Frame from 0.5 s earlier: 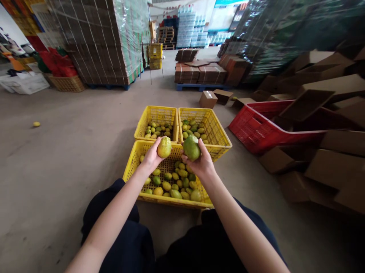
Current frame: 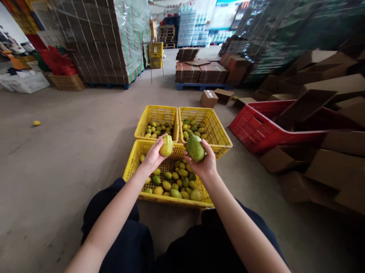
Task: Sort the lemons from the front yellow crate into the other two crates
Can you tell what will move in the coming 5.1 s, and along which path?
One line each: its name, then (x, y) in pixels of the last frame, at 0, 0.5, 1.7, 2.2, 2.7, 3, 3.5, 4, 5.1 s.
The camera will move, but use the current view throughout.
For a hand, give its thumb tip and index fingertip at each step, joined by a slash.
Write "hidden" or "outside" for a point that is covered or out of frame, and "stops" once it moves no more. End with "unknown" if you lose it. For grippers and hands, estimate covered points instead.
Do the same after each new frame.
bumpy yellow-green lemon: (166, 146) (168, 146) (159, 145) (166, 143) (164, 139) (166, 139) (161, 139) (163, 141) (163, 142)
large green lemon: (195, 149) (195, 150) (190, 150) (187, 147) (188, 142) (185, 144) (184, 145) (181, 146) (188, 144)
left hand: (164, 138)/(167, 133) (164, 138)/(170, 132) (155, 137)/(161, 135) (162, 135)/(167, 131) (161, 132)/(166, 129) (162, 135)/(168, 130) (159, 135)/(165, 129) stops
right hand: (199, 139)/(193, 139) (198, 141)/(195, 140) (194, 142)/(191, 143) (191, 141)/(189, 139) (192, 133)/(189, 135) (190, 136)/(183, 136) (187, 136)/(183, 138) (185, 140)/(181, 138) (194, 140)/(183, 138)

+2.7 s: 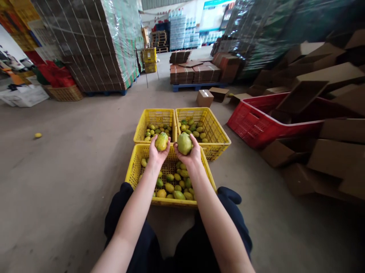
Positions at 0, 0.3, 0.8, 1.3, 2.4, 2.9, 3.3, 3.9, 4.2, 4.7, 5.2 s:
bumpy yellow-green lemon: (161, 142) (163, 142) (158, 142) (160, 144) (160, 145) (161, 141) (161, 138) (170, 185) (159, 152) hidden hidden
large green lemon: (184, 143) (182, 145) (181, 147) (178, 148) (185, 145) (183, 143) (180, 143) (194, 145) (197, 146) (187, 153) (184, 166)
left hand: (158, 135)/(163, 132) (159, 138)/(164, 133) (155, 139)/(161, 132) (155, 138)/(163, 136) (155, 141)/(165, 140) (169, 147)/(162, 136) (164, 138)/(162, 132) (178, 176)/(175, 180) (164, 146)/(163, 152) (158, 179)/(153, 178) (148, 175)/(145, 169)
right hand: (188, 134)/(185, 136) (186, 137)/(179, 138) (182, 137)/(179, 139) (181, 142)/(177, 140) (190, 141)/(180, 140) (176, 148)/(187, 138) (178, 141)/(183, 137) (197, 138)/(192, 138) (199, 140)/(198, 140) (187, 146)/(187, 147) (187, 157)/(186, 157)

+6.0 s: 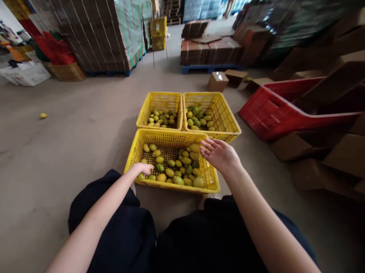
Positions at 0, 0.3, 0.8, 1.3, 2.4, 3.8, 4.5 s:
smooth pale yellow lemon: (149, 168) (149, 168) (152, 166) (140, 141) (130, 153) (163, 136) (159, 139)
wrinkled golden yellow lemon: (161, 177) (161, 177) (161, 177) (161, 177) (159, 178) (188, 134) (184, 137)
left hand: (151, 175)/(153, 173) (153, 172)/(152, 168) (156, 170)/(154, 165) (133, 129)/(147, 133) (124, 145)/(129, 142) (157, 129)/(162, 124) (155, 126)/(160, 128)
right hand: (209, 141)/(207, 138) (206, 145)/(203, 145) (227, 145)/(223, 145) (217, 150)/(215, 148) (154, 172)/(154, 172) (195, 125)/(187, 124) (188, 125)/(181, 126)

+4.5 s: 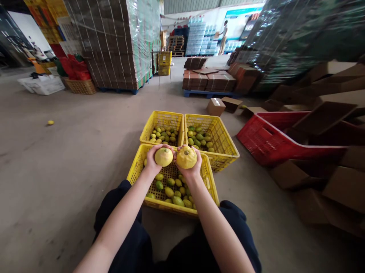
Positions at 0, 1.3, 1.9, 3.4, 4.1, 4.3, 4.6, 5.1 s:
smooth pale yellow lemon: (164, 156) (163, 155) (164, 155) (184, 158) (198, 151) (197, 153) (193, 154) (192, 154)
wrinkled golden yellow lemon: (186, 157) (182, 157) (174, 150) (167, 155) (173, 151) (171, 148) stops
left hand: (161, 144)/(166, 146) (157, 149)/(161, 146) (159, 147)/(164, 143) (162, 148)/(170, 148) (183, 156)/(177, 147) (181, 158)/(173, 141) stops
right hand: (190, 146)/(184, 146) (189, 153)/(182, 152) (174, 149)/(176, 142) (182, 162)/(181, 151) (193, 152)/(196, 147) (185, 157)/(199, 148) (184, 158)/(195, 148) (183, 159)/(196, 149)

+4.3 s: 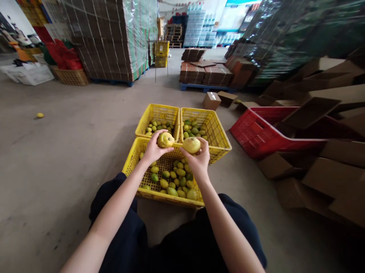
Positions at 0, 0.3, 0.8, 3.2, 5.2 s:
smooth pale yellow lemon: (192, 145) (188, 145) (188, 145) (173, 144) (155, 128)
wrinkled golden yellow lemon: (166, 140) (167, 141) (166, 140) (142, 140) hidden
left hand: (175, 149)/(169, 133) (175, 150)/(170, 134) (175, 149)/(169, 134) (136, 135)/(140, 130) unknown
right hand: (180, 149)/(194, 140) (179, 150)/(190, 140) (178, 151)/(190, 141) (167, 133)/(164, 138) (179, 192)/(175, 189)

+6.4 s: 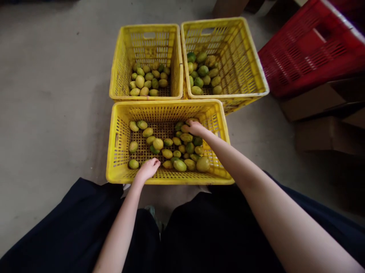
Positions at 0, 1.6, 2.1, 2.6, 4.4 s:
large round yellowish lemon: (203, 164) (203, 164) (203, 164) (189, 164) hidden
left hand: (159, 162)/(161, 164) (160, 163)/(160, 163) (160, 163)/(160, 164) (175, 173)/(185, 160) (188, 169)/(191, 161)
right hand: (181, 129)/(186, 126) (178, 136)/(180, 131) (167, 137)/(170, 132) (196, 172)/(187, 160) (196, 160)/(191, 155)

